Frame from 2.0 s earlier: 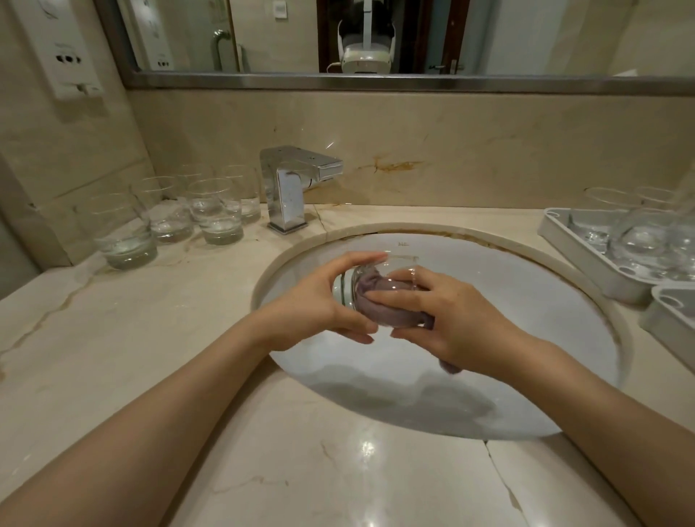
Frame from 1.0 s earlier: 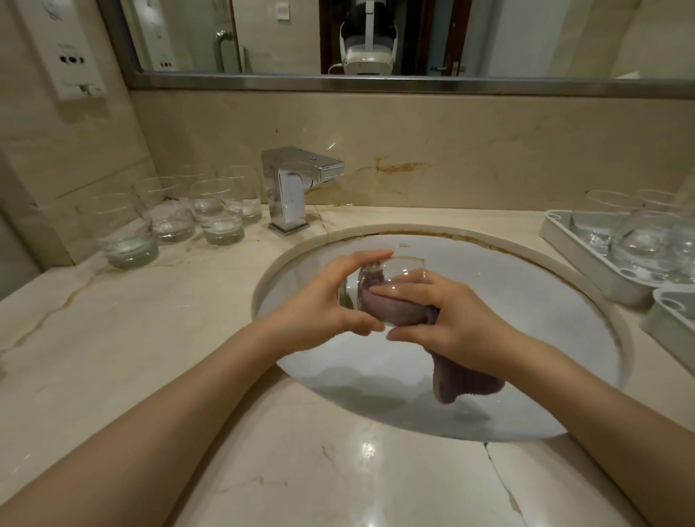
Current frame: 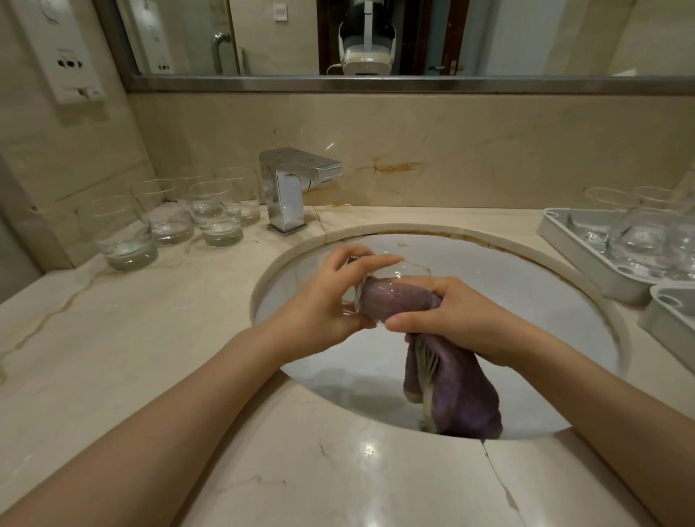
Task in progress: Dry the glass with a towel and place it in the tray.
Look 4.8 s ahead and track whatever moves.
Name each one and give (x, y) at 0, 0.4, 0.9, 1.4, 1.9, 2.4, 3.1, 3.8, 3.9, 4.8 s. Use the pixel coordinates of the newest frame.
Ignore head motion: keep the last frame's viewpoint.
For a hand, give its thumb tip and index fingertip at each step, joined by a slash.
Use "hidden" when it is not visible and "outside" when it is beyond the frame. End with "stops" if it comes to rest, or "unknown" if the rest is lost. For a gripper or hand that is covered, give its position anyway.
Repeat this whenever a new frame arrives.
clear drinking glass: (389, 291) (381, 289) (377, 301) (387, 297) (382, 294) (377, 292) (388, 291) (520, 215) (631, 193) outside
purple towel: (447, 364) (418, 315) (408, 323) (439, 366) (415, 318) (403, 316) (452, 358) outside outside outside
left hand: (377, 321)/(400, 254) (382, 327)/(401, 248) (371, 341)/(393, 263) (369, 323)/(400, 253) (383, 328)/(395, 258) (377, 330)/(399, 251) (382, 323)/(389, 246) (544, 275)/(499, 185) (670, 245)/(609, 149) outside
right hand: (383, 326)/(372, 297) (390, 331)/(368, 287) (383, 343)/(357, 300) (379, 331)/(367, 304) (386, 338)/(361, 296) (396, 339)/(361, 300) (396, 323)/(379, 282) (684, 216)/outside outside outside

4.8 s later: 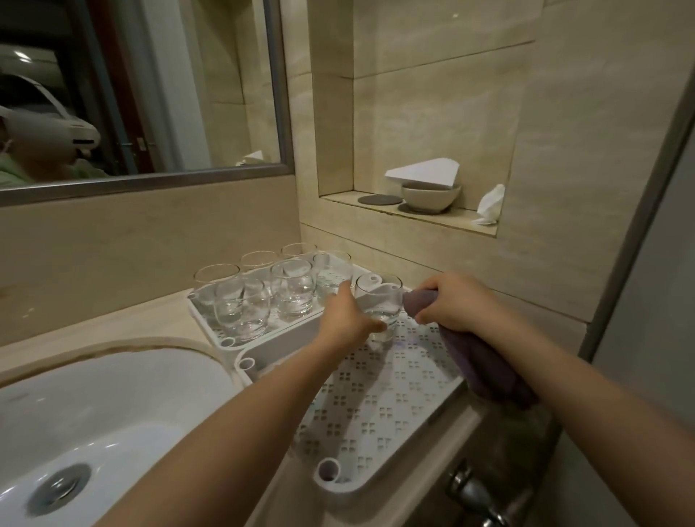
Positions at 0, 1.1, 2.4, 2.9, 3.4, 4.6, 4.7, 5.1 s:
purple towel: (478, 354) outside outside outside outside outside outside outside
left hand: (384, 326)/(350, 278) outside unknown
right hand: (411, 319)/(410, 299) outside unknown

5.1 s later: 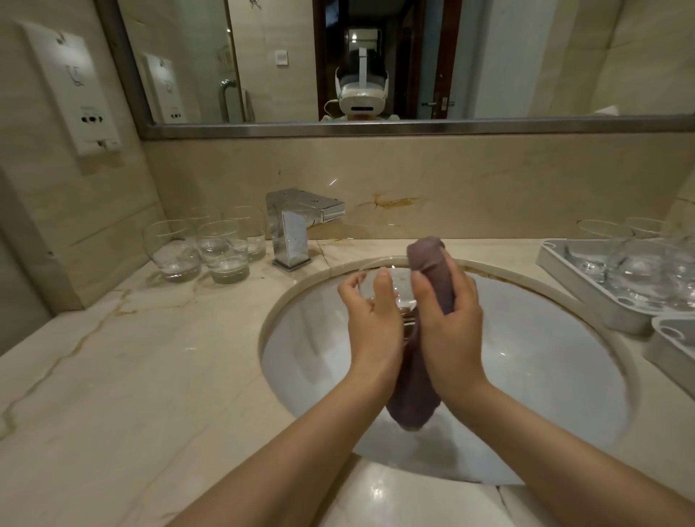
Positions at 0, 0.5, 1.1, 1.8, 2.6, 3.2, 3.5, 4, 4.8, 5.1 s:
purple towel: (419, 337) (435, 349) (441, 363) (444, 337) (428, 311) (432, 353) (424, 317) (435, 362) (444, 354) (437, 340)
clear drinking glass: (390, 304) (406, 298) (424, 307) (411, 300) (396, 292) (401, 298) (392, 296) (421, 308) (426, 300) (404, 294)
left hand: (385, 265)/(377, 269) (437, 273)/(381, 251) (441, 278)/(405, 261) (412, 265)/(394, 261) (393, 263)/(381, 263) (410, 265)/(376, 258) (380, 265)/(376, 271) (465, 289)/(388, 258) (460, 274)/(410, 266) (418, 268)/(378, 252)
right hand: (413, 274)/(427, 245) (445, 260)/(438, 247) (452, 268)/(429, 272) (446, 257)/(447, 240) (417, 275)/(432, 237) (434, 266)/(433, 251) (409, 276)/(426, 242) (450, 268)/(438, 271) (458, 257)/(443, 256) (435, 256)/(437, 236)

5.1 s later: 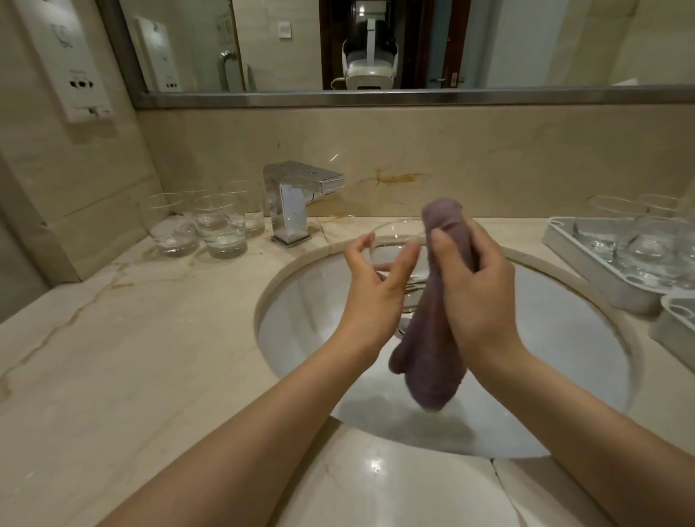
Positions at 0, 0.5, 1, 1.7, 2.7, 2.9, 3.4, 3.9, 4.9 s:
purple towel: (434, 315) (438, 338) (420, 278) (430, 335) (425, 339) (423, 294) (478, 289) (477, 333) (461, 362)
clear drinking glass: (401, 265) (419, 278) (386, 263) (410, 274) (413, 278) (393, 272) (417, 258) (389, 291) (402, 301)
left hand: (417, 241)/(376, 225) (434, 246)/(403, 231) (386, 241)/(379, 245) (438, 260)/(383, 237) (425, 261)/(393, 263) (403, 246)/(420, 270) (425, 287)/(419, 224) (389, 317)/(395, 265) (398, 339)/(409, 251)
right hand: (435, 228)/(438, 208) (450, 242)/(433, 243) (404, 244)/(421, 202) (452, 235)/(435, 237) (450, 247)/(432, 251) (408, 256)/(429, 211) (460, 224)/(479, 196) (448, 301)/(417, 279) (399, 339)/(391, 299)

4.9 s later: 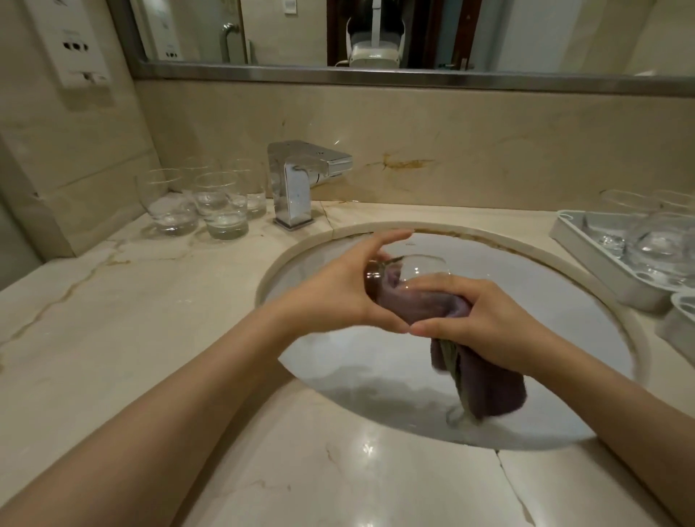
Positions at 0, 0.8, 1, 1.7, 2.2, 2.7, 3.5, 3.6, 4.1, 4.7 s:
purple towel: (469, 353) (466, 368) (417, 320) (478, 361) (478, 375) (427, 324) (435, 322) (454, 339) (467, 362) (478, 363)
clear drinking glass: (409, 289) (405, 299) (387, 298) (410, 294) (407, 307) (393, 298) (395, 296) (400, 300) (403, 295) (411, 294)
left hand: (404, 327)/(419, 238) (390, 331)/(425, 254) (383, 340)/(412, 266) (399, 331)/(419, 240) (397, 339)/(428, 261) (392, 338)/(418, 257) (392, 336)/(416, 257) (398, 337)/(419, 260) (394, 332)/(417, 254) (396, 321)/(431, 255)
right hand: (406, 328)/(399, 287) (399, 327)/(394, 294) (408, 344)/(384, 306) (405, 325)/(400, 288) (401, 336)/(395, 307) (409, 344)/(384, 302) (408, 342)/(389, 296) (405, 341)/(391, 299) (399, 329)/(392, 289) (414, 312)/(404, 288)

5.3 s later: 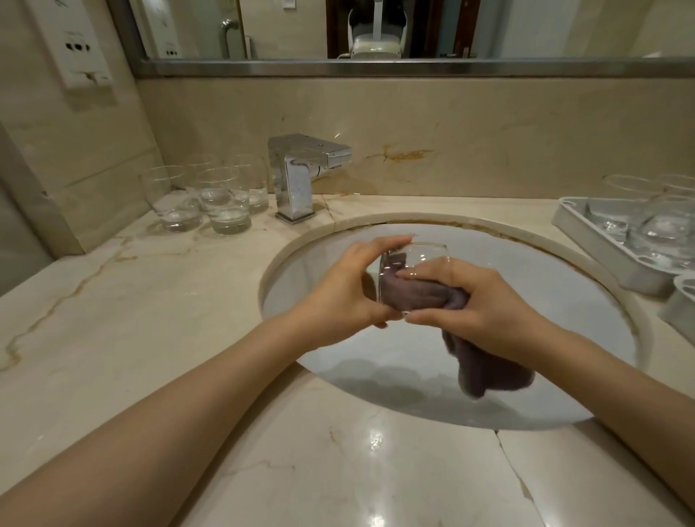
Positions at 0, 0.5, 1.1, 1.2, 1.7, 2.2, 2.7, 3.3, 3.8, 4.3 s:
purple towel: (465, 337) (436, 313) (472, 345) (469, 347) (470, 352) (421, 303) (476, 350) (489, 361) (426, 305) (471, 352)
clear drinking glass: (408, 279) (399, 287) (413, 280) (406, 282) (405, 286) (396, 279) (408, 283) (405, 299) (393, 279) (405, 287)
left hand: (399, 312)/(417, 237) (400, 324)/(416, 252) (402, 309)/(428, 239) (402, 318)/(423, 238) (397, 320)/(420, 242) (400, 324)/(414, 243) (390, 316)/(421, 246) (400, 333)/(417, 252) (394, 321)/(412, 232) (387, 313)/(416, 249)
right hand: (402, 312)/(397, 277) (418, 330)/(392, 291) (406, 313)/(397, 268) (402, 317)/(394, 269) (400, 317)/(390, 278) (415, 323)/(393, 281) (410, 308)/(393, 280) (403, 328)/(389, 294) (407, 322)/(384, 278) (403, 312)/(393, 284)

